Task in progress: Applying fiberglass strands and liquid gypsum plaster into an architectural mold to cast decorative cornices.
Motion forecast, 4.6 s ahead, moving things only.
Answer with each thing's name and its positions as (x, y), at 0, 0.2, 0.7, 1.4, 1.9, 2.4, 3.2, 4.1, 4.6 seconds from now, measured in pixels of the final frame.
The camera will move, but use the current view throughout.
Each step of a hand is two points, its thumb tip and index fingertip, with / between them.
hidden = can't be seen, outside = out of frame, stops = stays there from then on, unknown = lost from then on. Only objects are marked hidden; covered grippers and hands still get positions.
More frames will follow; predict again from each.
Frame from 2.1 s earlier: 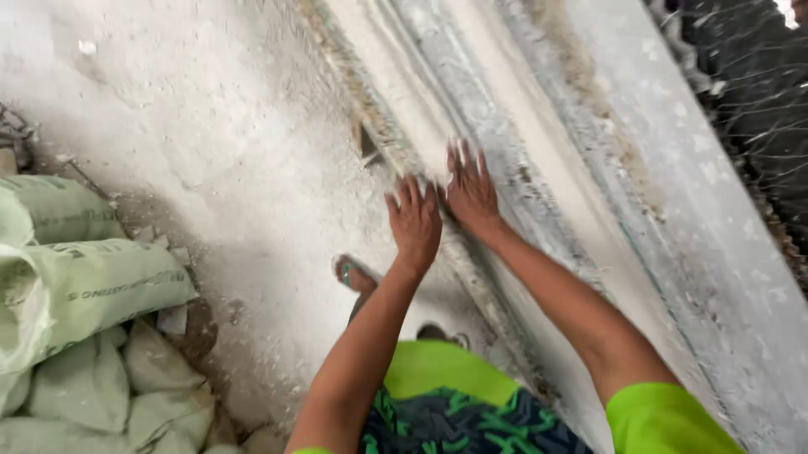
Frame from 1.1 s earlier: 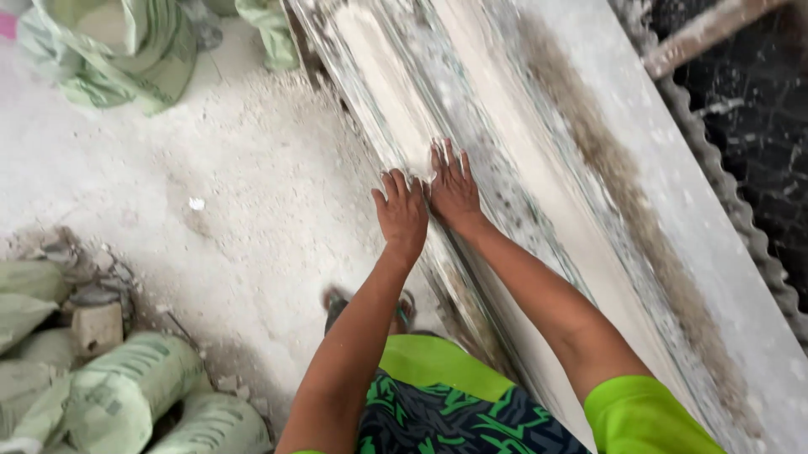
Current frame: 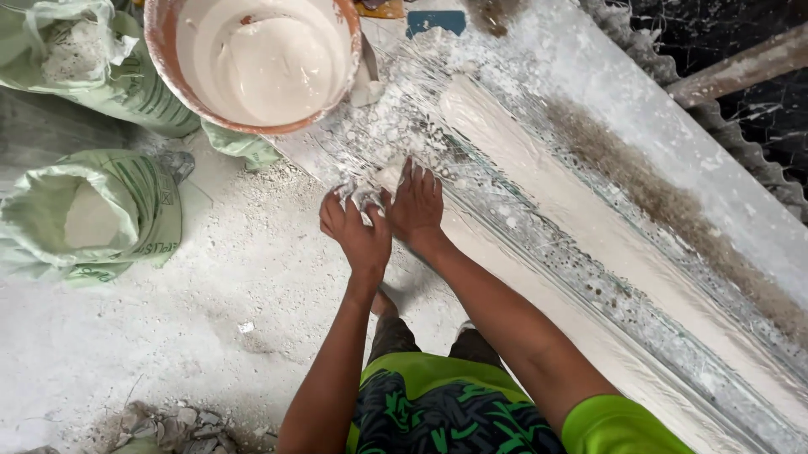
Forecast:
left hand: (372, 207)/(358, 190) (405, 250)/(394, 234) (563, 437)/(550, 420) outside outside outside outside outside (396, 445)/(380, 433)
right hand: (381, 191)/(413, 158) (420, 217)/(451, 187) (573, 382)/(601, 352) outside outside outside outside outside/(610, 432) (457, 324)/(460, 292)

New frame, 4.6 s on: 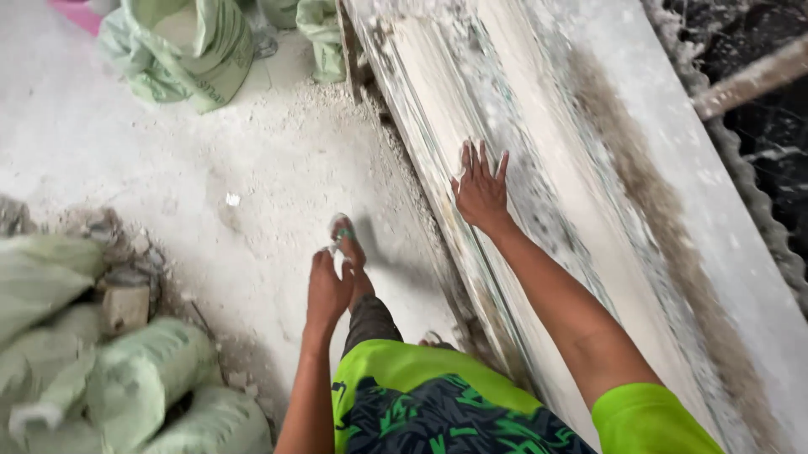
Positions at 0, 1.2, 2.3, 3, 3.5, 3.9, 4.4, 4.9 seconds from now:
left hand: (347, 264)/(336, 248) outside outside outside/(535, 5) (583, 162)/(598, 186) (639, 290)/(650, 309) (672, 426)/(682, 443) outside
right hand: (454, 179)/(469, 143) outside outside (520, 18)/(559, 20) (550, 138)/(588, 141) (592, 306)/(629, 318) outside outside

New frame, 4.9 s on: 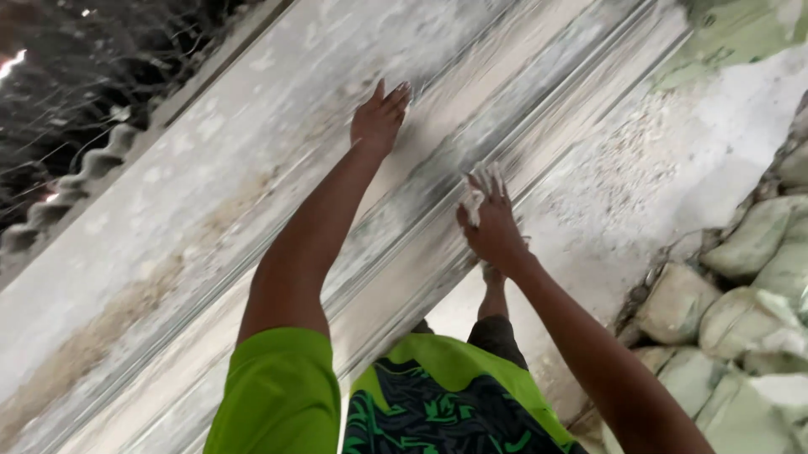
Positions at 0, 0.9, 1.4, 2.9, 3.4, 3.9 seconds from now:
left hand: (390, 123)/(406, 103) (537, 21)/(552, 2) (477, 86)/(471, 96) (514, 19)/(513, 25) (541, 6)/(509, 19) (560, 11)/(555, 21)
right hand: (462, 207)/(471, 193) (592, 37)/(591, 10) outside (517, 17)/(500, 10) (513, 17)/(502, 1) (513, 8)/(506, 4)

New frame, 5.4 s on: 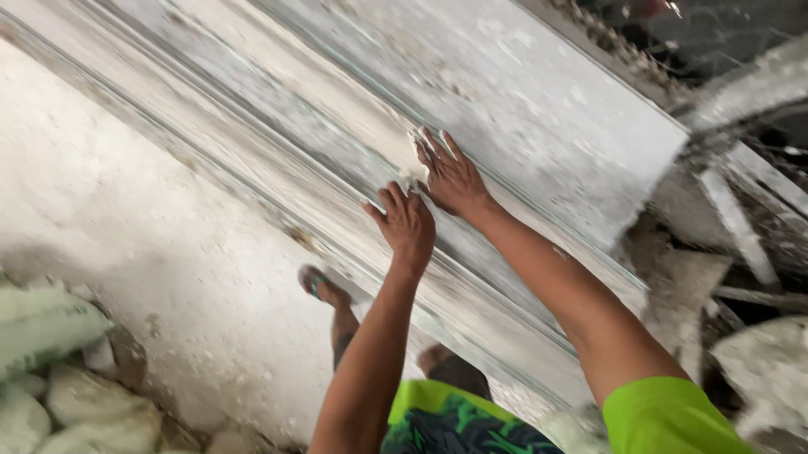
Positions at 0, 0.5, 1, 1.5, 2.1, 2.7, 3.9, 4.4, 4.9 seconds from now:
left hand: (416, 203)/(410, 199) (271, 92)/(272, 100) outside outside outside outside (33, 60)/outside (183, 226)/(158, 194) (389, 334)/(372, 308)
right hand: (427, 176)/(419, 144) (284, 69)/(271, 31) outside outside outside outside (275, 54)/(305, 28) (431, 183)/(456, 154) (581, 327)/(606, 304)

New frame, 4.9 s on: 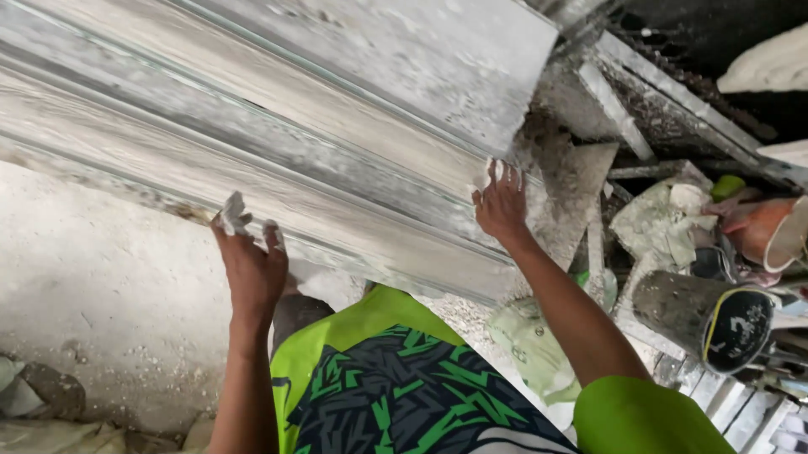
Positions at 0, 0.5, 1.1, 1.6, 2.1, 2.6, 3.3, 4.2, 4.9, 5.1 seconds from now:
left hand: (264, 227)/(235, 203) (322, 240)/(302, 219) (294, 227)/(265, 199) (213, 255)/(168, 234) outside outside outside outside outside outside
right hand: (474, 193)/(491, 166) (560, 198)/(554, 204) (508, 160)/(511, 152) (362, 151)/(355, 113) (123, 44)/outside outside outside outside outside outside

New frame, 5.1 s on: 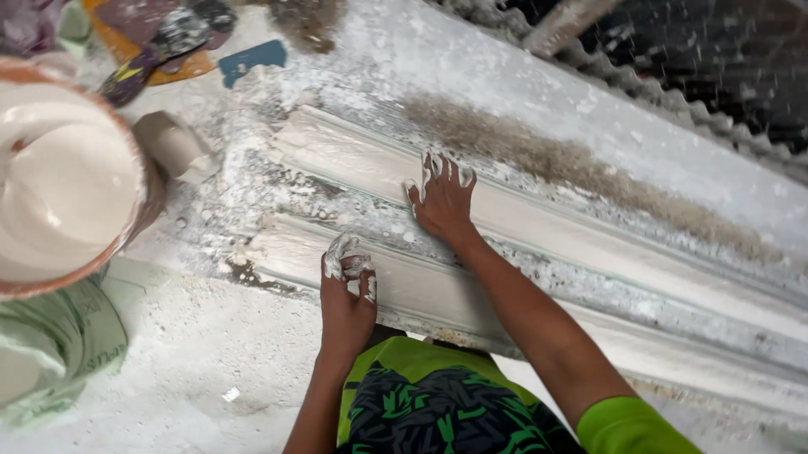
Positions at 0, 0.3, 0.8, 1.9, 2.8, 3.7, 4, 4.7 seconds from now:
yellow string loops: hidden hidden hidden outside hidden hidden outside (711, 330)
left hand: (365, 273)/(350, 237) (378, 257)/(372, 219) (538, 274)/(541, 240) unknown
right hand: (414, 188)/(435, 156) (554, 241)/(565, 245) (676, 275)/(681, 276) outside unknown

